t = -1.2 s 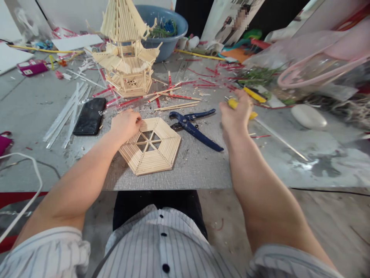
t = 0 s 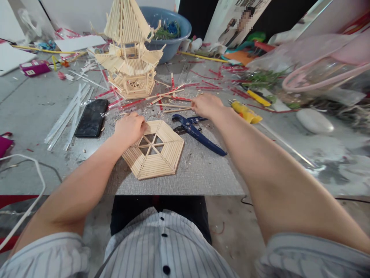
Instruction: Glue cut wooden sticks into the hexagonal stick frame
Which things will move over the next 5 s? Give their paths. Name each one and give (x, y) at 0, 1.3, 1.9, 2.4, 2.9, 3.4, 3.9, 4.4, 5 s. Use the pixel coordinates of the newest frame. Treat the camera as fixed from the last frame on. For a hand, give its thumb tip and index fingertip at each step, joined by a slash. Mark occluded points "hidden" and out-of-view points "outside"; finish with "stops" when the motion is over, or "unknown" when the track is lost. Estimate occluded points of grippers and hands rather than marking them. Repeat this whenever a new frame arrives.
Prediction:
long wooden stick: (175, 107) (204, 62) (243, 67) (228, 53) (181, 119) (173, 97) (165, 105) (164, 110) (164, 115)
left hand: (145, 125)/(142, 126) (148, 113)/(148, 97) (150, 116)/(152, 98) (150, 114)/(151, 97) (158, 120)/(158, 112) (147, 114)/(147, 114) (142, 116)/(142, 116) (143, 117)/(144, 119) (143, 120)/(143, 121)
right hand: (193, 109)/(191, 109) (206, 102)/(206, 107) (230, 81)/(217, 86) (229, 7)/(209, 39) (193, 119)/(188, 121) (197, 117)/(199, 97) (178, 137)/(173, 134) (174, 151)/(170, 139) (169, 179)/(154, 148)

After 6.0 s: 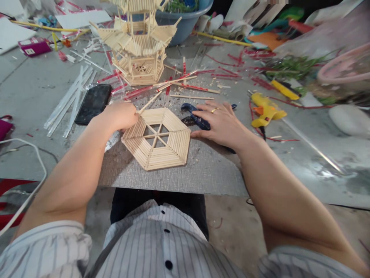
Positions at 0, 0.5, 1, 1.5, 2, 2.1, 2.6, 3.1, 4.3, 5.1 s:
long wooden stick: (150, 102) (150, 104) (204, 105) (203, 118) (200, 124) (200, 124) (200, 126) (197, 130) (193, 135) (191, 136)
left hand: (137, 117)/(132, 125) (139, 119)/(132, 126) (169, 130)/(158, 137) (171, 142)/(165, 144) (171, 143)/(164, 146) (171, 144)/(164, 146) (170, 141)/(167, 144) (170, 139)/(167, 142) (172, 149)/(166, 147) (165, 146)/(165, 147)
right hand: (188, 134)/(188, 116) (193, 132)/(191, 111) (195, 119)/(194, 106) (216, 102)/(220, 104) (233, 90)/(230, 100) (230, 93)/(225, 101) (209, 105)/(207, 112) (196, 118)/(198, 119) (193, 123)/(194, 121) (193, 125)/(193, 122)

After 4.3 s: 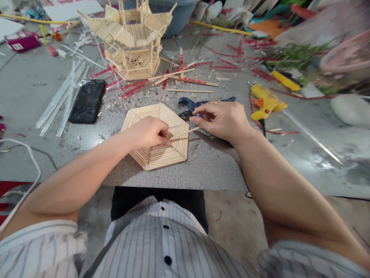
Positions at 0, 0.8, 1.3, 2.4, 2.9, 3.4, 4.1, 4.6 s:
blue cutting pliers: (195, 110) (195, 110) (195, 110) (253, 59) (270, 66) (235, 85) (214, 92) (193, 117)
long wooden stick: (190, 130) (189, 132) (199, 93) (191, 43) (189, 41) (189, 49) (191, 49) (191, 42)
left hand: (169, 145)/(163, 144) (162, 143)/(162, 144) (160, 126)/(159, 127) (157, 99)/(154, 101) (157, 97)/(154, 102) (158, 101)/(157, 104) stops
right hand: (190, 119)/(191, 116) (191, 120)/(191, 117) (229, 85)/(228, 77) (244, 77)/(238, 68) (270, 75)/(231, 60) (215, 98)/(206, 85) (194, 120)/(197, 83) (191, 134)/(191, 96)

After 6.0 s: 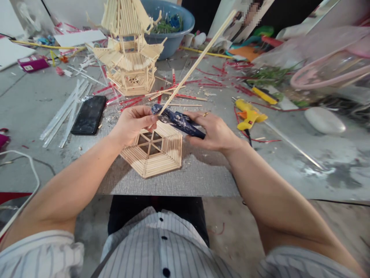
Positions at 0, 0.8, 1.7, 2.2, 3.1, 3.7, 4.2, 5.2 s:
blue cutting pliers: (179, 122) (178, 121) (188, 114) (190, 115) (183, 119) stops
long wooden stick: (197, 63) (202, 67) (204, 67) (198, 83) (187, 95) (187, 95) (186, 94) (184, 99)
left hand: (161, 118)/(153, 121) (163, 119)/(155, 121) (169, 101)/(167, 110) (170, 105)/(167, 112) (162, 111)/(159, 112) (160, 112)/(159, 112) (161, 111)/(158, 107) (161, 109)/(160, 108)
right hand: (186, 138)/(179, 119) (184, 136)/(181, 117) (191, 129)/(193, 129) (194, 131)/(196, 133) (181, 130)/(187, 132) (180, 129)/(186, 132) (181, 129)/(186, 133) (179, 103)/(182, 127)

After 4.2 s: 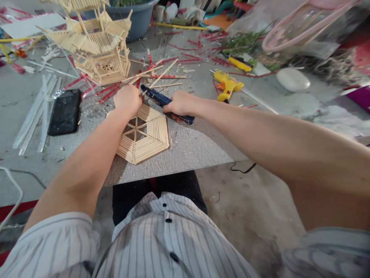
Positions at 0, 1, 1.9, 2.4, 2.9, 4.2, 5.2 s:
blue cutting pliers: (161, 100) (161, 101) (163, 98) (165, 96) (184, 68) (184, 78) (170, 90)
long wooden stick: (162, 75) (160, 80) (160, 78) (181, 69) stops
short cut piece of wooden stick: hidden hidden hidden (139, 84) (141, 78) (142, 111) (145, 134)
left hand: (140, 98)/(138, 95) (140, 95)/(140, 95) (141, 94)/(138, 93) (139, 93)/(138, 98) (141, 85)/(140, 95) (141, 113)/(139, 120) (142, 137)/(142, 139)
right hand: (163, 112)/(169, 115) (156, 85)/(164, 111) unknown

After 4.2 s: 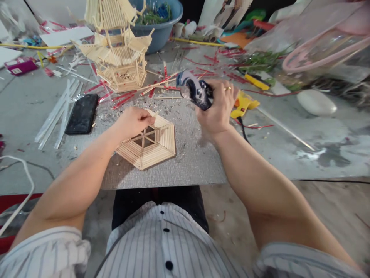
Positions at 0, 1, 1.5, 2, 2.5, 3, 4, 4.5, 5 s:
blue cutting pliers: (198, 91) (183, 101) (183, 102) (182, 103) (182, 103) (181, 104) (180, 106) (182, 102) (177, 107)
short cut piece of wooden stick: (153, 119) (154, 142) (154, 142) (154, 142) (154, 142) (154, 142) (154, 142) (157, 135) (154, 110)
left hand: (152, 121)/(150, 128) (150, 144)/(150, 146) (150, 145)/(151, 145) (152, 144)/(150, 145) (152, 144)/(150, 146) (151, 144)/(149, 146) (153, 145)/(148, 148) (156, 137)/(151, 140) (154, 112)/(155, 116)
right hand: (194, 103)/(197, 82) (184, 113)/(186, 99) (184, 114)/(184, 100) (184, 115)/(183, 99) (182, 114)/(182, 100) (183, 115)/(182, 100) (180, 116)/(180, 101) (183, 115)/(182, 97) (182, 119)/(177, 99)

